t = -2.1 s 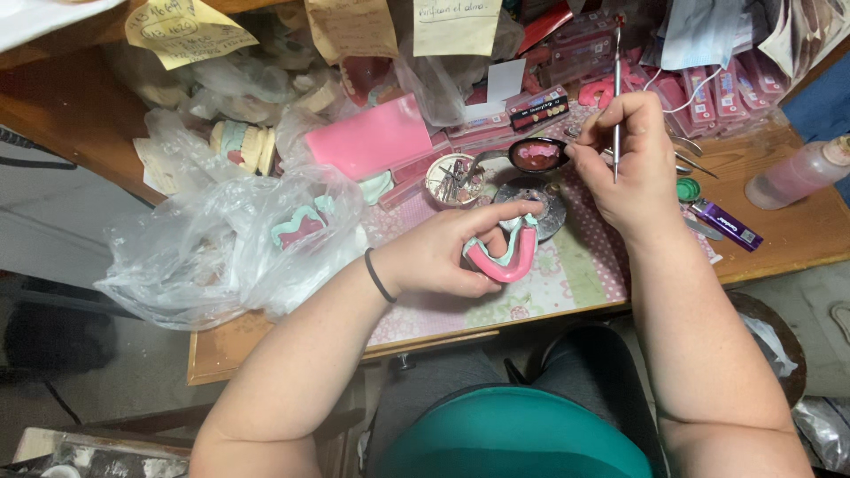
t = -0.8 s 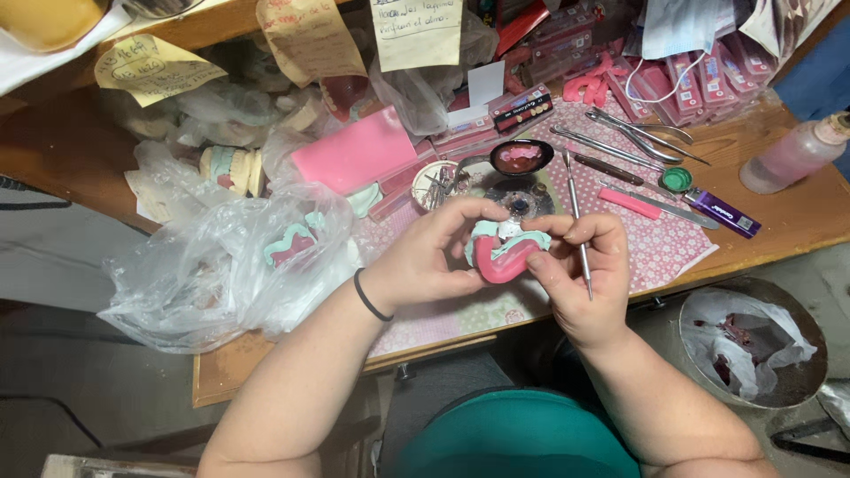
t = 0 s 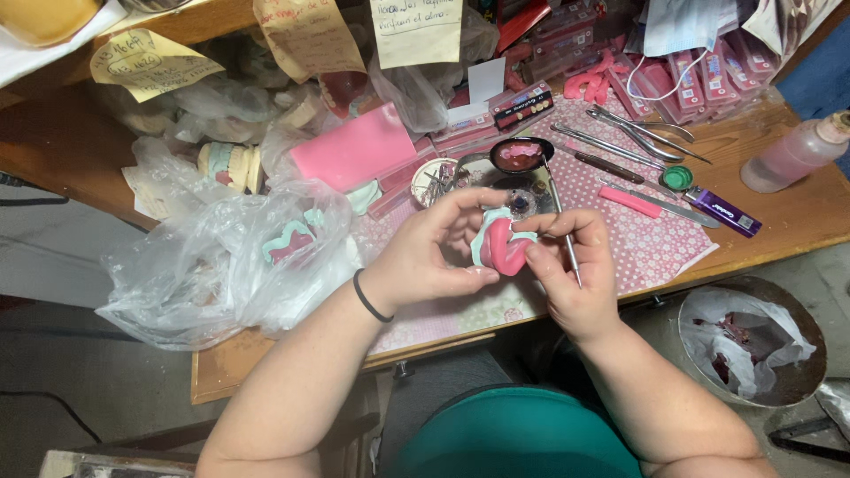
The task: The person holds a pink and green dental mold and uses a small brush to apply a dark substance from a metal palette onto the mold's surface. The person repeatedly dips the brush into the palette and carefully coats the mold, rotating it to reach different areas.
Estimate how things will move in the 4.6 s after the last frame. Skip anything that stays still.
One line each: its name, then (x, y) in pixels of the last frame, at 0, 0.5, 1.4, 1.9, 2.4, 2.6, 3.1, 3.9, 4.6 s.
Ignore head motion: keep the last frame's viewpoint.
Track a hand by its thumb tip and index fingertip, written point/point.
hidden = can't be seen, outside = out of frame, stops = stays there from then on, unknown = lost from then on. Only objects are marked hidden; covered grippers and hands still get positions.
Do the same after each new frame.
pink and green dental mold: (502, 244) (472, 212) (476, 211) (485, 279) (494, 281) (492, 272) (485, 243) (481, 236) (479, 231)
thin metal wax spatula (brush-like tool): (566, 232) (583, 226) (579, 209) (574, 211) (577, 210) (578, 210) (587, 198) (596, 195) (566, 236)
left hand: (498, 278)/(501, 193) (470, 245)/(458, 172) (475, 242)/(476, 173) (470, 299)/(499, 258) (479, 300)/(506, 260) (477, 292)/(505, 247) (473, 275)/(483, 215) (472, 265)/(477, 209) (473, 263)/(474, 207)
right hand: (533, 247)/(559, 232) (577, 230)/(574, 207) (588, 204)/(570, 200) (584, 208)/(565, 201) (584, 210)/(565, 202) (588, 207)/(568, 200) (608, 190)/(588, 188) (620, 190)/(599, 189) (577, 240)/(558, 236)

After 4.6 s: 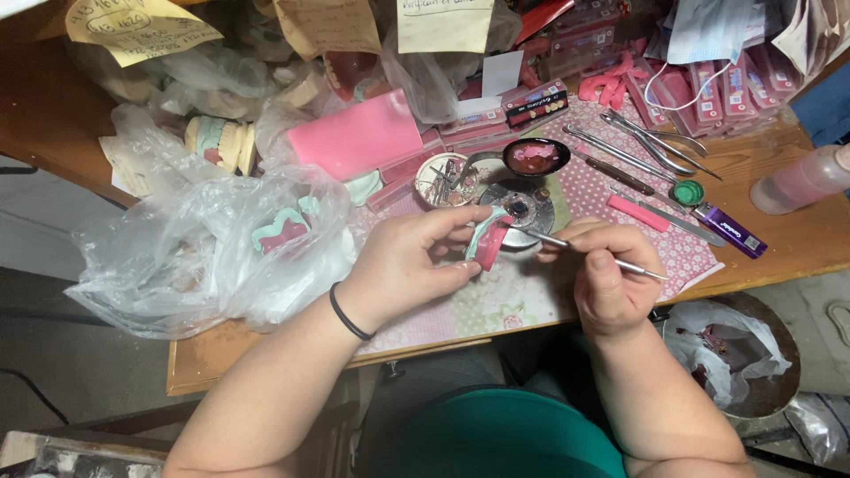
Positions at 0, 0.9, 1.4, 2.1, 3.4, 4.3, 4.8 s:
thin metal wax spatula (brush-like tool): (582, 250) (587, 220) (587, 220) (589, 218) (590, 220) (569, 263) (576, 259)
right hand: (594, 256)/(572, 249) (582, 213)/(580, 209) (587, 209)/(567, 211) (576, 216)/(567, 211) (578, 218)/(568, 214) (569, 270)/(543, 256) (579, 262)/(551, 250)

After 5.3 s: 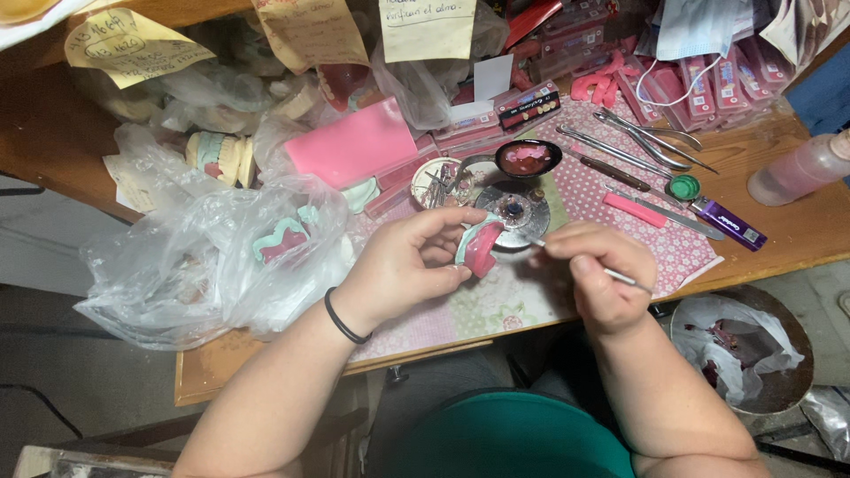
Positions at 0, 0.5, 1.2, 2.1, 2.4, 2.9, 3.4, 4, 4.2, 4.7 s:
pink and green dental mold: (478, 246) (480, 246) (474, 237) (472, 237) (472, 236) (474, 234) (472, 234) stops
thin metal wax spatula (brush-like tool): (574, 259) (574, 252) (597, 189) (568, 247) (567, 245) (562, 260) (560, 263) (570, 248) (592, 216) (596, 194)
left hand: (467, 275)/(474, 215) (469, 276)/(476, 217) (463, 269)/(468, 208) (462, 270)/(468, 214) (460, 268)/(468, 210) (462, 266)/(467, 208) (466, 266)/(471, 207) (465, 266)/(472, 206) (466, 262)/(470, 199) (461, 262)/(471, 195)
right hand: (577, 262)/(550, 251) (576, 259)/(549, 248) (595, 182)/(583, 181) (558, 246)/(540, 241) (568, 245)/(550, 238) (557, 265)/(539, 254) (543, 267)/(530, 259) (568, 250)/(552, 241) (596, 216)/(580, 207) (598, 184)/(588, 184)

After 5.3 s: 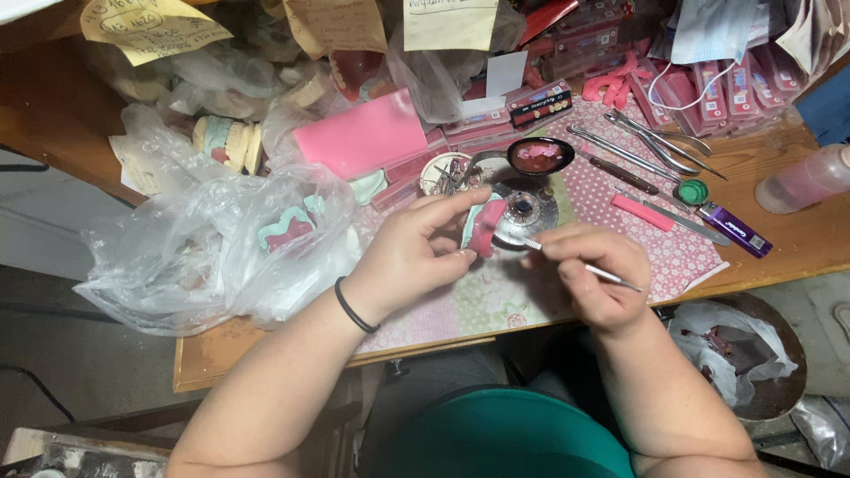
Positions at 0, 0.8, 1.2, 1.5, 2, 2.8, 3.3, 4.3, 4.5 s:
thin metal wax spatula (brush-like tool): (567, 260) (570, 258) (575, 245) (617, 196) (608, 216) (564, 252) (584, 238) (566, 251) (561, 255)
right hand: (556, 263)/(544, 253) (566, 267)/(549, 257) (576, 251)/(561, 240) (623, 192)/(607, 186) (610, 206)/(593, 201) (559, 261)/(545, 250) (590, 248)/(570, 232) (558, 259)/(545, 246) (558, 263)/(544, 251)

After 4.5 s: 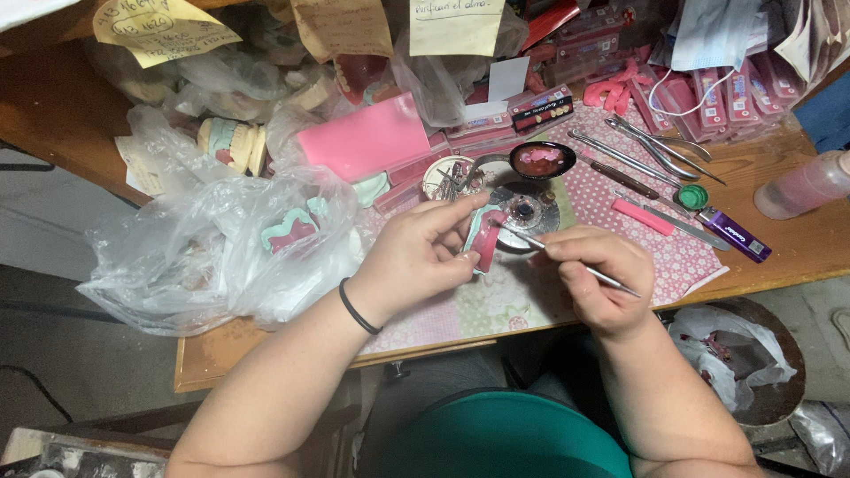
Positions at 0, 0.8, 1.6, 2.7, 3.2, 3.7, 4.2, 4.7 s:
thin metal wax spatula (brush-like tool): (564, 258) (590, 226) (593, 226) (593, 227) (561, 271) stops
right hand: (561, 266)/(547, 254) (592, 230)/(571, 221) (581, 221)/(573, 216) (581, 228)/(572, 223) (554, 276)/(536, 264) (556, 274)/(535, 263) (564, 268)/(543, 257) (557, 274)/(535, 259)

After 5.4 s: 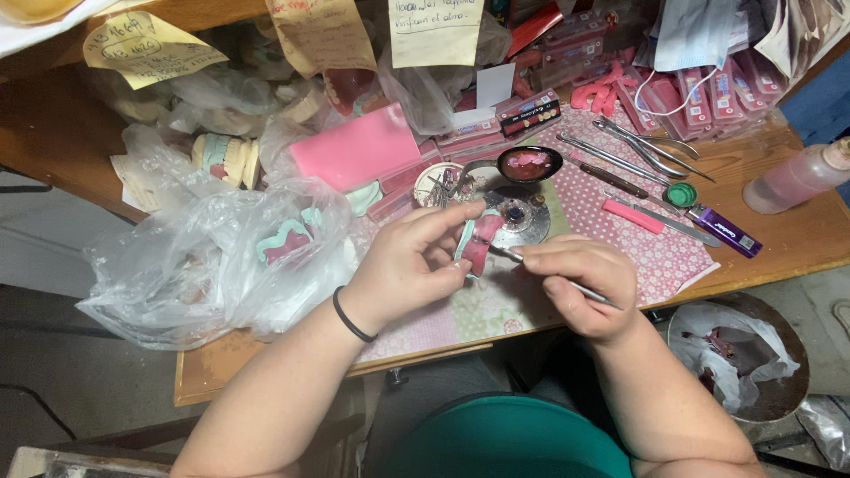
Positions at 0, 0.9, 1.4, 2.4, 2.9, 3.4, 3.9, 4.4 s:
thin metal wax spatula (brush-like tool): (550, 274) (570, 251) (599, 197) (543, 258) (546, 259) (549, 259) (535, 272) (544, 265)
left hand: (465, 267)/(477, 207) (469, 263)/(480, 207) (463, 256)/(471, 189) (455, 258)/(468, 202) stops
right hand: (542, 282)/(522, 266) (565, 256)/(546, 243) (597, 196)/(591, 185) (539, 267)/(528, 252) (541, 266)/(528, 251) (547, 264)/(533, 252) (532, 282)/(517, 265) (538, 271)/(524, 254)

